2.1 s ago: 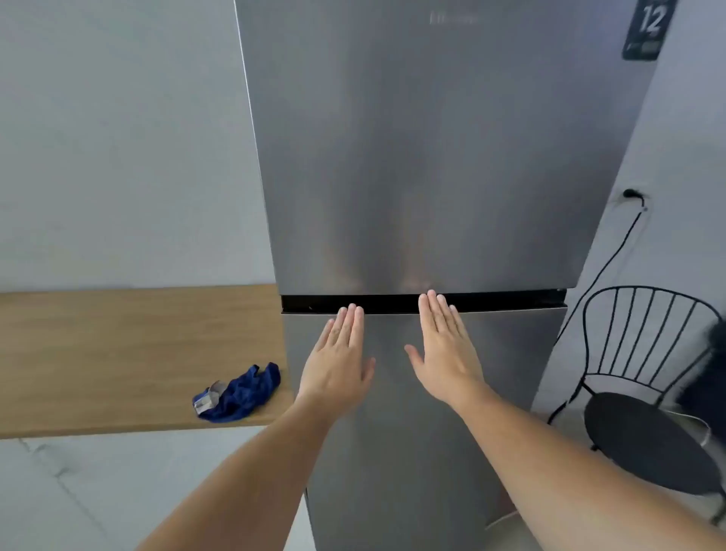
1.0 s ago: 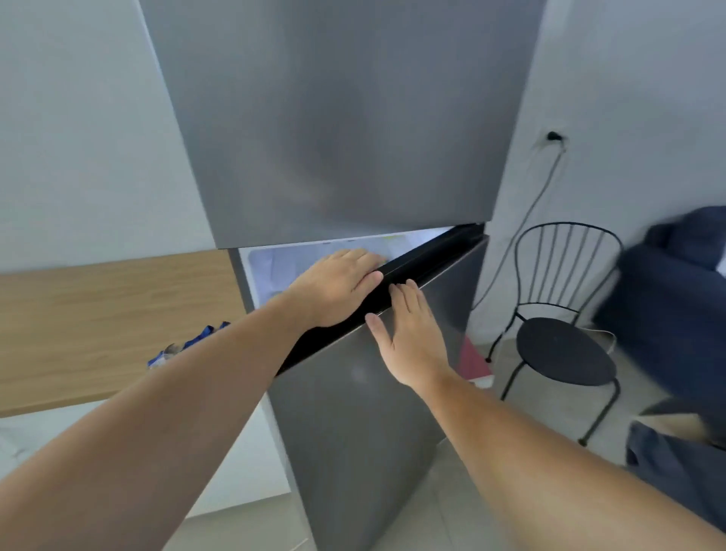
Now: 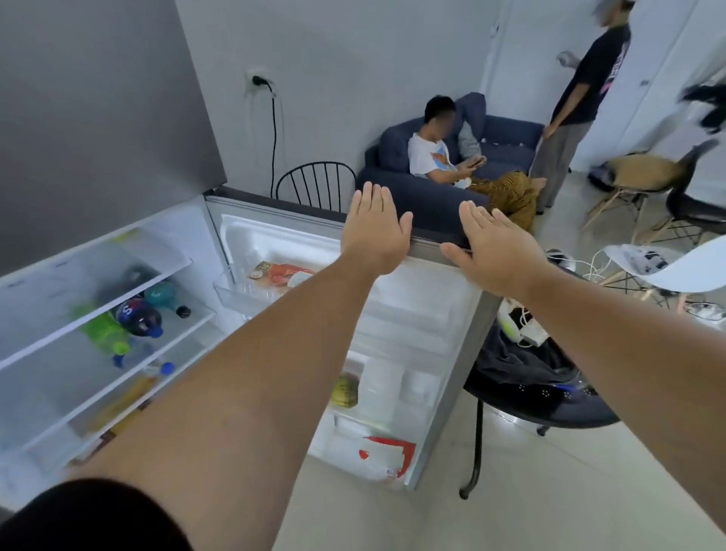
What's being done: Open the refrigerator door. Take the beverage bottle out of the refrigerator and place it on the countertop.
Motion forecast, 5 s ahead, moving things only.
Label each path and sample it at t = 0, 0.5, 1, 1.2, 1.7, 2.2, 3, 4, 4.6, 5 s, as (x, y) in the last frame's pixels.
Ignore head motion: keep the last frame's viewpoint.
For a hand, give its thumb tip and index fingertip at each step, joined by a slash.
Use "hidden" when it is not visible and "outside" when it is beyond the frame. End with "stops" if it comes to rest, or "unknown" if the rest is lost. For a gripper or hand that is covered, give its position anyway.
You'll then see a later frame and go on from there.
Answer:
lower refrigerator door: (357, 335) (406, 327) (339, 310) stops
green tea bottle: (102, 327) (102, 327) (102, 327) (102, 327) (96, 318) (106, 346) outside outside outside outside
blue syrup bottle with black label: (153, 289) (153, 289) (153, 289) (153, 289) (146, 287) (173, 307) outside outside outside outside
left hand: (403, 213)/(379, 190) (411, 214)/(394, 193) (203, 378)/(163, 348) (150, 364)/(120, 347) (139, 341)/(110, 316) (114, 369)/(89, 345) outside outside outside (96, 401)/(60, 371)
right hand: (445, 243)/(466, 205) (445, 227)/(473, 191) (216, 375)/(219, 360) (178, 351)/(179, 319) (173, 313)/(151, 285) (193, 331)/(180, 300) outside outside outside (139, 375)/(154, 350)

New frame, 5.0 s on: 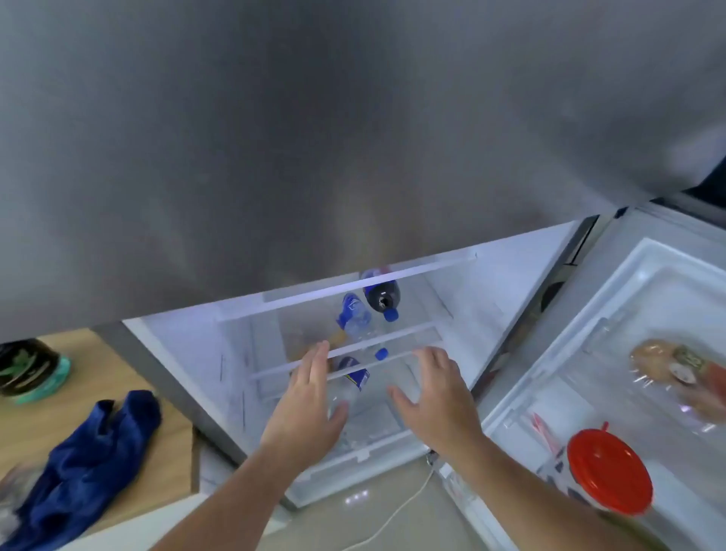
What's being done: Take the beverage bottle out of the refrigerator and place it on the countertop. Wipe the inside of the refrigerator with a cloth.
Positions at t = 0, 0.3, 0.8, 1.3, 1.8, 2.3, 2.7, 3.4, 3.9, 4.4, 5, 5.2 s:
cola bottle with blue cap: (380, 291) (375, 281) (373, 296) (404, 388) (86, 430) outside outside outside outside hidden hidden hidden
blue cloth: (85, 468) (85, 468) (85, 468) (85, 468) (85, 468) (85, 468) (85, 468) (158, 514) (404, 388) (403, 316) (357, 301) (267, 306)
left hand: (344, 398)/(325, 342) (356, 332)/(344, 285) (376, 319)/(377, 280) (392, 409)/(385, 359) outside outside outside outside/(136, 515) (375, 429)/(384, 369) (310, 355)/(279, 349) (302, 357)/(272, 335) (301, 356)/(267, 335)
right hand: (392, 390)/(412, 363) (365, 314)/(395, 277) (371, 325)/(387, 288) (406, 419)/(424, 362) unknown

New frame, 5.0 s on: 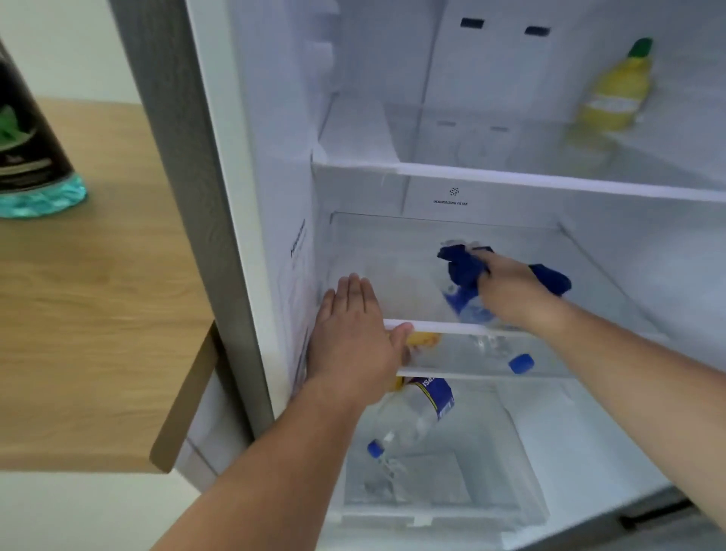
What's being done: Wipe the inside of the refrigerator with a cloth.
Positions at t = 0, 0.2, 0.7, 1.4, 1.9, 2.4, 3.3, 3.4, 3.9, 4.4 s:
blue cloth: (493, 273) (358, 246) (497, 231) (544, 239) (411, 245) (426, 261) (410, 262) (448, 246) (509, 337) outside
left hand: (403, 317)/(362, 273) (401, 315)/(356, 270) (403, 318)/(356, 272) (420, 328)/(357, 272) (421, 322)/(356, 274) (413, 318)/(356, 276) (409, 320)/(360, 274) (408, 322)/(357, 275) (494, 353)/(501, 295) outside/(171, 386)
right hand: (479, 271)/(462, 259) (345, 251)/(336, 240) (508, 244)/(507, 240) (562, 252)/(556, 240) (444, 244)/(432, 234) (425, 271)/(406, 254) (411, 273)/(394, 247) (480, 263)/(467, 245) (551, 378)/(498, 346) outside

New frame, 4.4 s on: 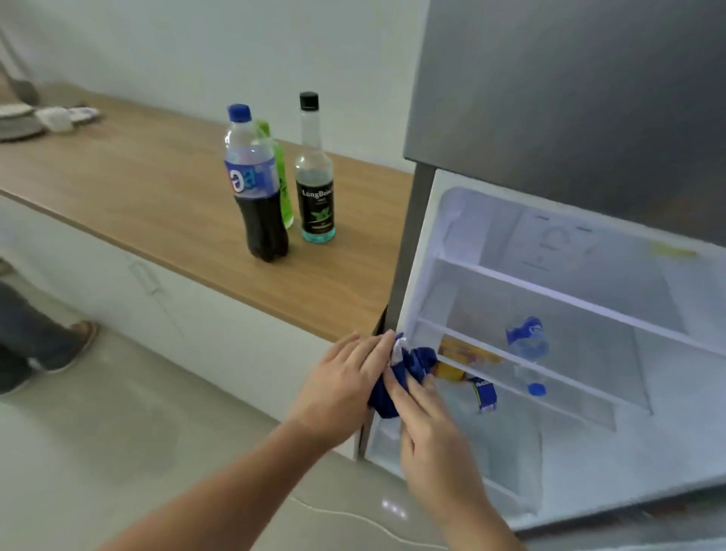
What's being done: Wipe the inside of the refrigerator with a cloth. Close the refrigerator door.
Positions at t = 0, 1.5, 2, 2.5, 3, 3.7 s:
lower refrigerator door: (658, 534) (658, 534) outside outside (521, 502) (526, 442)
blue cloth: (399, 377) hidden hidden (321, 285) stops

